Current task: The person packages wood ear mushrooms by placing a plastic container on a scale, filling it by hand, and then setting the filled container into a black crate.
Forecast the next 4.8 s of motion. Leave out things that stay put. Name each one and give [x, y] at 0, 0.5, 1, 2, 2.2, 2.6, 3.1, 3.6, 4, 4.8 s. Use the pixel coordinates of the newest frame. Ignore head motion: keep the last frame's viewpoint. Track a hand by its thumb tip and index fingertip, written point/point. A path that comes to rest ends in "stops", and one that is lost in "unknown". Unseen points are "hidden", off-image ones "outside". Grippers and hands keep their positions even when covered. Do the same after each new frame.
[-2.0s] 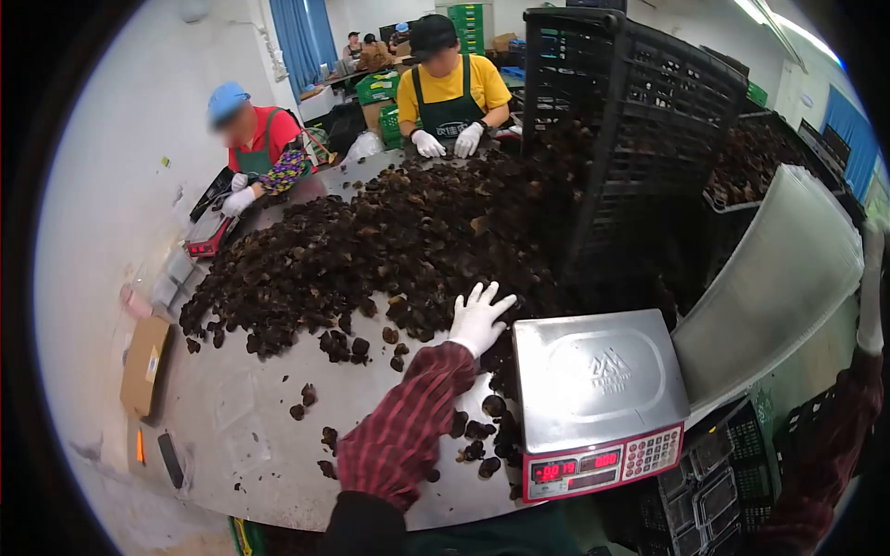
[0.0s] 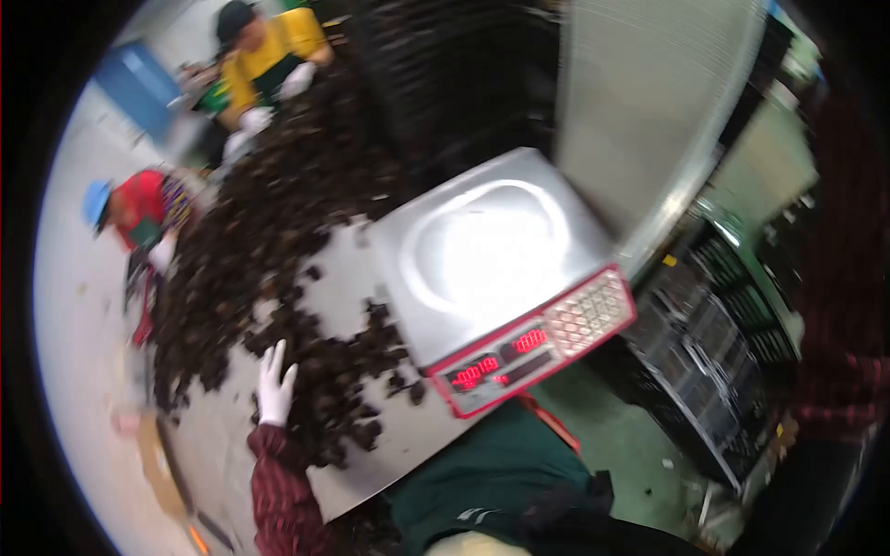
clear plastic clamshell container: hidden [394, 114] [403, 270] [403, 270] [403, 270] [403, 270] [403, 270] [403, 270] [403, 270] [456, 251]
handful of wood ear mushrooms: hidden hidden hidden hidden hidden hidden [330, 378] [332, 357] [469, 247] [462, 264]
left hand: [287, 373]/[272, 347] [345, 391]/[325, 362] [321, 365]/[315, 368] [275, 383]/[259, 361] [301, 345]/[301, 331] [291, 415]/[283, 400] [295, 412]/[283, 391] [305, 385]/[298, 360] [422, 294]/[426, 261] [299, 403]/[283, 380]

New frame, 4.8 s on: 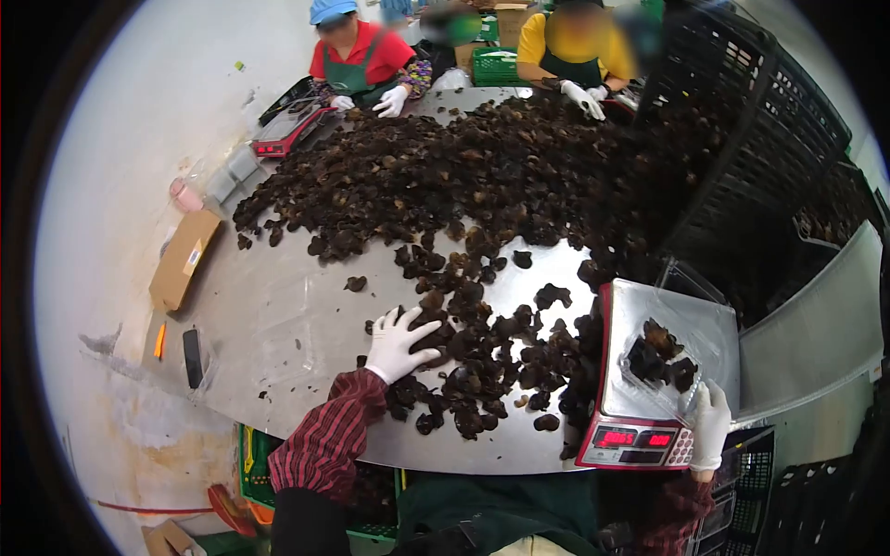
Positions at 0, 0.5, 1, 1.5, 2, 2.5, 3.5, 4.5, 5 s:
clear plastic clamshell container: [669, 347] [641, 344] [649, 343] [642, 332] [644, 341] stops
handful of wood ear mushrooms: [659, 357] [624, 364] hidden hidden hidden hidden hidden hidden hidden
handful of wood ear mushrooms: [434, 341] [525, 320] [661, 371] hidden hidden hidden hidden hidden hidden
left hand: [430, 350]/[431, 319] [513, 321]/[525, 304] [655, 403]/[671, 387] [654, 408]/[672, 395] [682, 365]/[692, 341] [371, 462]/[376, 446] [386, 348]/[384, 344] [632, 285]/[625, 248] [536, 347]/[546, 332]
right hand: [705, 387]/[709, 381] [685, 378]/[683, 372] [700, 369]/[703, 362] [649, 346]/[652, 344] [707, 348]/[703, 349] [521, 446]/[538, 450] [579, 453]/[582, 453] [689, 403]/[675, 424] [721, 400]/[693, 414]

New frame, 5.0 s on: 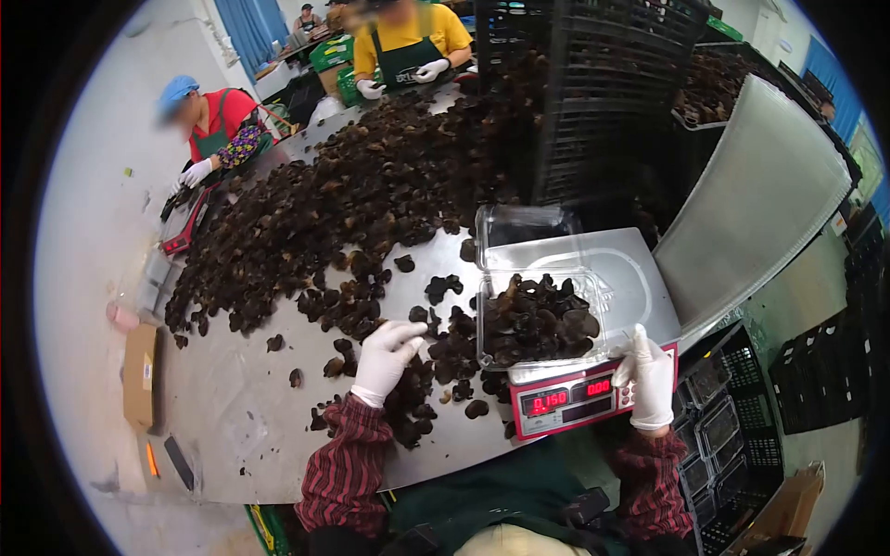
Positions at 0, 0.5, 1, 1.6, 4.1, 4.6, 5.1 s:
clear plastic clamshell container: [535, 295] [535, 295] [538, 296] [541, 315] hidden hidden hidden
handful of wood ear mushrooms: hidden hidden hidden hidden hidden [380, 324] [355, 313]
left hand: [423, 345]/[427, 328] [427, 352]/[431, 339] [535, 282]/[554, 271] [477, 348]/[477, 308] [428, 386]/[430, 360] [373, 337]/[375, 315] [363, 322]/[361, 308]
right hand: [640, 329]/[616, 353] [632, 341]/[616, 362] [629, 343]/[615, 361] [618, 333]/[603, 361] [809, 139]/[816, 149] [814, 128]/[818, 148] [715, 283]/[709, 273]

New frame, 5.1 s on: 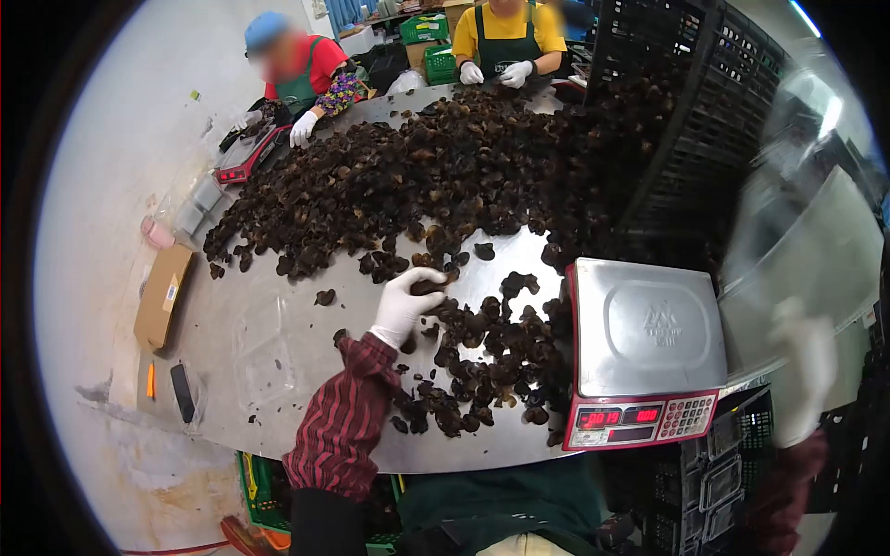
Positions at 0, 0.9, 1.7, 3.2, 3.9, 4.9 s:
clear plastic clamshell container: [793, 208] [625, 315] stops
handful of wood ear mushrooms: [428, 288] [627, 340] stops
handful of wood ear mushrooms: hidden hidden hidden hidden [473, 406] [443, 360]
left hand: [443, 300]/[444, 284] [500, 398]/[513, 376] [489, 343]/[489, 335] [488, 394]/[481, 361] [471, 434]/[461, 404] [439, 345]/[439, 336]
right hand: [786, 340]/[782, 331] [587, 429]/[592, 414] [500, 437]/[510, 440] [505, 412]/[512, 405] [514, 412]/[513, 406] [687, 354]/[695, 345]

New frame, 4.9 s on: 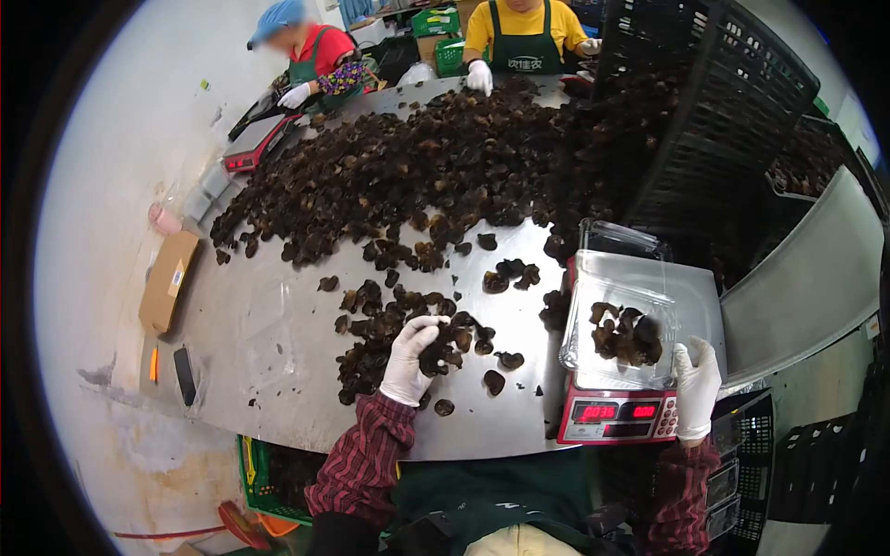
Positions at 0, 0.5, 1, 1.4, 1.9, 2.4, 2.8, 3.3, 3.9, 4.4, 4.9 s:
handful of wood ear mushrooms: [441, 347] [621, 321] [646, 341] [618, 337] hidden hidden hidden hidden hidden hidden hidden
handful of wood ear mushrooms: hidden hidden hidden hidden hidden hidden hidden hidden [375, 347] [395, 331] [579, 306]
left hand: [437, 332]/[437, 322] [624, 291]/[635, 282] [653, 339]/[657, 317] [520, 414]/[533, 392] [359, 407]/[358, 394] [381, 376]/[379, 377] [346, 411]/[342, 400] [419, 359]/[418, 352] [324, 411]/[321, 401] [383, 340]/[393, 324] [547, 320]/[578, 301]
right hand: [686, 350]/[694, 342] [626, 339]/[640, 335] [688, 331]/[683, 332] [549, 416]/[557, 386] [414, 411]/[433, 381] [443, 400]/[453, 400] [445, 397]/[458, 398] [431, 371]/[437, 363] [471, 401]/[479, 396] [630, 331]/[646, 314] [661, 353]/[658, 350]

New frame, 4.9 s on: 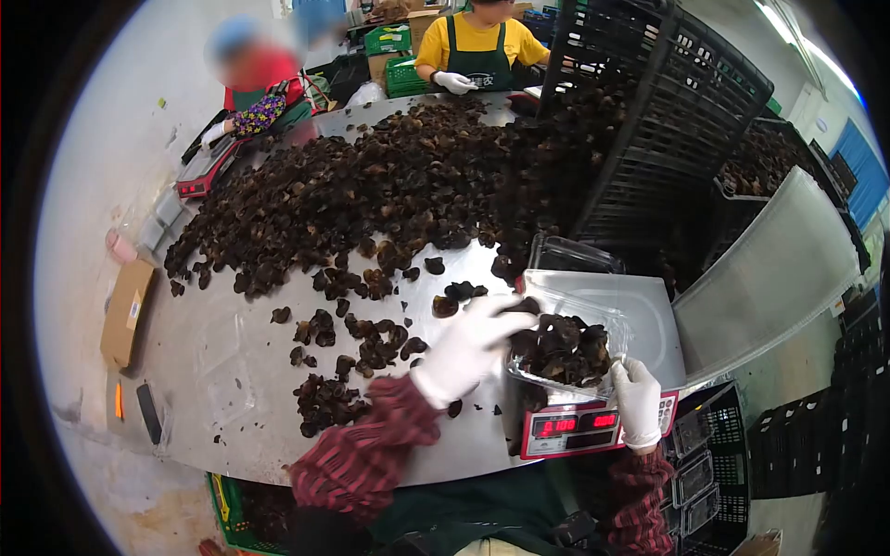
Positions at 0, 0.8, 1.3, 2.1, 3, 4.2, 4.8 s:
left hand: [498, 343]/[527, 323] [473, 447]/[485, 435] [438, 373]/[443, 350] [552, 345]/[558, 346] [389, 360]/[391, 332] [452, 329]/[462, 313] [438, 354]/[439, 346]
right hand: [616, 363]/[612, 361] [534, 400]/[532, 393] [453, 417]/[452, 414] [612, 352]/[621, 346] [633, 357]/[626, 365] [640, 367]/[634, 371] [639, 374]/[631, 388]

